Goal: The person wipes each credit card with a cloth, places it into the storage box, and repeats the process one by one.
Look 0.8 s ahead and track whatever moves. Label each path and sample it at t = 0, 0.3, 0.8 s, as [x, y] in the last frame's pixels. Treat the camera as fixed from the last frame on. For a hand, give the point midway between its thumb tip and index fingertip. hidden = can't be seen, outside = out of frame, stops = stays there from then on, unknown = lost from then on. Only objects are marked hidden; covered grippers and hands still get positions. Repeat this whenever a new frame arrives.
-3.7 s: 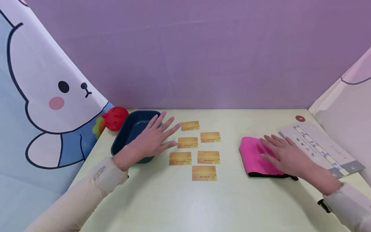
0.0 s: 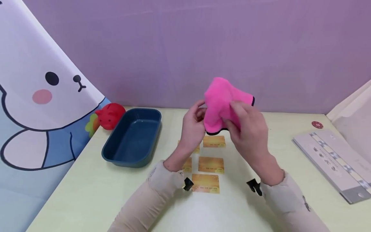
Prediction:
pink cloth with black trim: [225, 104] [222, 104] [250, 93]
left hand: [210, 108] [206, 107] [201, 100]
right hand: [226, 111] [219, 114] [257, 97]

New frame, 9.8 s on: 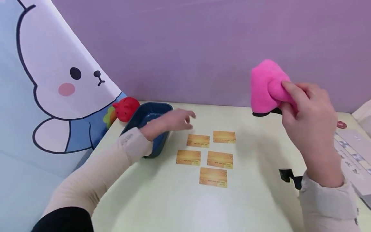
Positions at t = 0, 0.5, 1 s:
left hand: [191, 122] [194, 139] [197, 134]

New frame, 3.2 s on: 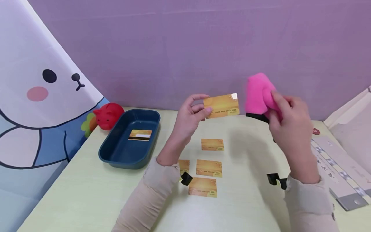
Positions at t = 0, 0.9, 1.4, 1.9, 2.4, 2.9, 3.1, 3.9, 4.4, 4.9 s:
pink cloth with black trim: [260, 96] [224, 108] [239, 104] [265, 97] [265, 95] [272, 92] [262, 89] [244, 102] [236, 100] [219, 113]
gold credit card: [221, 106] [223, 111] [224, 114] [220, 106] [220, 105] [217, 105] [222, 108] [224, 110] [219, 112] hidden
left hand: [210, 102] [212, 112] [216, 109] [212, 106] [210, 106] [210, 105] [213, 103] [214, 106] [212, 108] [213, 113]
right hand: [271, 99] [228, 115] [249, 108] [277, 99] [280, 97] [285, 95] [274, 95] [253, 104] [248, 105] [223, 120]

